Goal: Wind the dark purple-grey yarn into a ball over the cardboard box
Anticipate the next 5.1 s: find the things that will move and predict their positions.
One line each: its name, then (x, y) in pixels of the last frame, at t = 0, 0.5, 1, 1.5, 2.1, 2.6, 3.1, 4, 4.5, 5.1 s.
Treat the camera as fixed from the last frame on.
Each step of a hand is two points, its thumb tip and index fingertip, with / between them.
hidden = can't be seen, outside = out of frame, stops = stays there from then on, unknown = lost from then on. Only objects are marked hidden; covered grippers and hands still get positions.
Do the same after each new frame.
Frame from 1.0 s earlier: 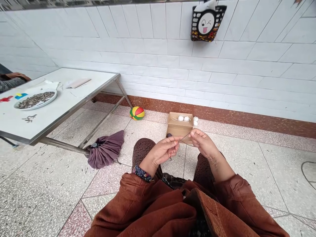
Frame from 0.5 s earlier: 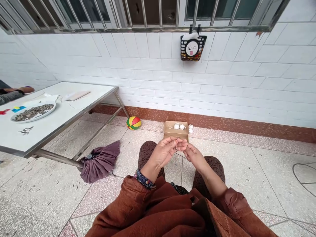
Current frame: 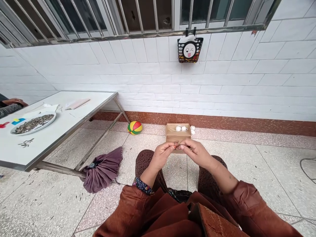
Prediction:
dark purple-grey yarn bundle: (178, 145) (171, 141) (160, 138) (158, 139) (170, 141) (159, 143) (159, 144) (163, 148) (162, 148) (173, 157)
left hand: (177, 147)/(180, 146) (173, 145)/(176, 146) (158, 134)/(161, 132) (154, 134)/(156, 134) (172, 147)/(173, 147) (154, 137)/(156, 137) (154, 139)/(154, 139) (156, 142)/(158, 143) (160, 145)/(160, 146) (171, 153)/(171, 153)
right hand: (180, 147)/(180, 151) (171, 133)/(171, 138) (169, 133)/(167, 137) (167, 147)/(165, 151) (169, 136)/(170, 139) (173, 148)/(174, 152) (170, 155)/(169, 158) (174, 153)/(174, 157) (168, 166)/(167, 169) (173, 143)/(174, 147)

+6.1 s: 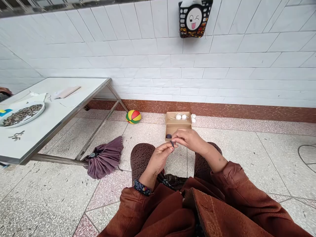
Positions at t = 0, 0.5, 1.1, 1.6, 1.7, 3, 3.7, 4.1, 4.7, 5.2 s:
dark purple-grey yarn bundle: (173, 144) (166, 144) (160, 141) (171, 149) (167, 147) (172, 151) (157, 142) (157, 142) (177, 154) (170, 148)
dark purple-grey yarn ball: (168, 136) (168, 136) (168, 136) (168, 136) (168, 136) (168, 136) (167, 137) (171, 136) (173, 129) (169, 126)
left hand: (174, 148)/(174, 148) (161, 140)/(162, 141) (161, 141)/(162, 141) (170, 150)/(172, 150) (163, 145)/(164, 146) (170, 152)/(176, 146) (151, 141)/(153, 130) (152, 141)/(152, 131) (174, 155)/(182, 146) (163, 146)/(172, 136)
right hand: (172, 139)/(172, 141) (174, 143)/(174, 147) (170, 155)/(171, 157) (173, 135)/(175, 138) (175, 137)/(176, 141) (173, 136)/(173, 140) (171, 155)/(170, 158) (168, 162)/(169, 166) (172, 141)/(175, 142) (174, 147)/(174, 150)

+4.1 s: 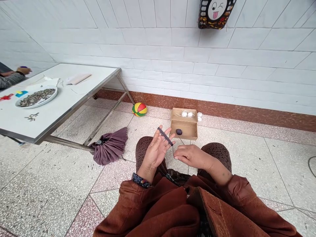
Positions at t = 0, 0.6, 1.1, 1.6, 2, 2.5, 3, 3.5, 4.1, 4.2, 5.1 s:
dark purple-grey yarn bundle: (165, 136) (185, 150) (178, 144) (169, 138) (181, 147) (171, 141) (173, 148) (178, 149) (170, 145) (173, 148) (179, 153)
dark purple-grey yarn ball: (179, 132) (183, 124) (178, 121) (179, 123) (177, 124) (177, 126) (181, 136) (184, 134) (181, 135) stops
left hand: (161, 135)/(161, 125) (182, 151)/(190, 143) (173, 141)/(181, 132) (168, 139)/(167, 127) (180, 156)/(186, 140) (161, 139)/(168, 127) (173, 154)/(176, 136) (170, 151)/(180, 137) (169, 152)/(170, 134) (173, 156)/(174, 137) (170, 158)/(184, 143)
right hand: (175, 158)/(175, 162) (181, 137)/(183, 138) (181, 143)/(180, 146) (179, 156)/(179, 158) (180, 133)/(181, 136) (179, 149)/(179, 152) (182, 148)/(178, 149) (181, 142)/(179, 145) (180, 157)/(180, 159) (180, 156)/(182, 157) (183, 150)/(182, 153)

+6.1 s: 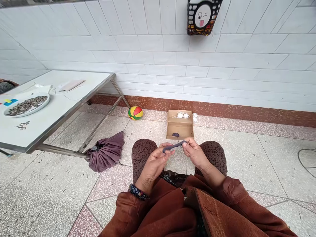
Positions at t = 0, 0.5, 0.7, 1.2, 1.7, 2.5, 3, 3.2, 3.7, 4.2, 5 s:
dark purple-grey yarn bundle: (174, 146) (173, 143) (175, 146) (170, 145) (167, 149) (174, 154) (172, 149) (172, 150) (172, 150) (177, 154) (168, 147)
left hand: (167, 156)/(169, 152) (164, 150)/(166, 143) (167, 152)/(169, 153) (165, 146)/(162, 147) (164, 141)/(160, 142) (176, 150)/(171, 144) (174, 151)/(175, 150) (174, 151)/(174, 149) (174, 151)/(175, 149) (177, 154)/(175, 152) (168, 147)/(166, 147)
right hand: (183, 143)/(183, 146) (180, 144)/(182, 147) (183, 142)/(185, 145) (178, 145)/(182, 149) (172, 150)/(176, 153) (175, 155)/(174, 153) (176, 149)/(176, 150) (176, 149)/(177, 150) (176, 148)/(176, 148) (180, 144)/(180, 146) (177, 160)/(175, 163)

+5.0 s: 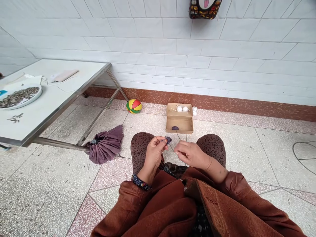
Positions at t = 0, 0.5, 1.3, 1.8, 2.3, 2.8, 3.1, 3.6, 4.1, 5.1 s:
dark purple-grey yarn bundle: (168, 140) (178, 149) (170, 142) (171, 132) (174, 117) (179, 103) (173, 93) (180, 101) (178, 104) (184, 110)
left hand: (168, 140)/(165, 140) (178, 149)/(178, 150) (170, 145)/(171, 144) (170, 135)/(169, 134) (173, 119)/(170, 117) (178, 104)/(174, 102) (173, 94)/(169, 93) (179, 101)/(176, 100) (176, 106)/(176, 105) (182, 110)/(180, 109)
right hand: (177, 152)/(175, 155) (178, 141)/(178, 144) (175, 148)/(175, 151) (172, 145)/(172, 149) (174, 124)/(173, 128) (176, 96)/(178, 102) (173, 103)/(174, 108) (178, 99)/(178, 104) (180, 100)/(179, 104) (183, 98)/(182, 102)

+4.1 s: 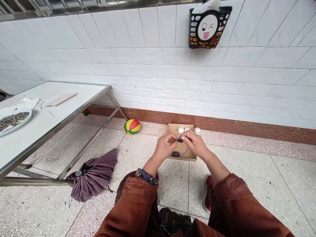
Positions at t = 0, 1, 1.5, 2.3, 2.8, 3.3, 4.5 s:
dark purple-grey yarn bundle: (179, 140) (187, 148) (176, 136) (177, 136) (184, 145) (178, 139) (183, 144)
left hand: (177, 143)/(177, 141) (184, 149)/(182, 146) (175, 139)/(173, 137) (176, 140)/(173, 134) (182, 147)/(180, 143) (176, 143)/(176, 139) (182, 145)/(181, 142)
right hand: (181, 137)/(180, 140) (185, 132)/(184, 136) (177, 148)/(178, 153) (176, 147)/(177, 151) (183, 135)/(182, 139) (182, 142)/(180, 146) (183, 137)/(183, 141)

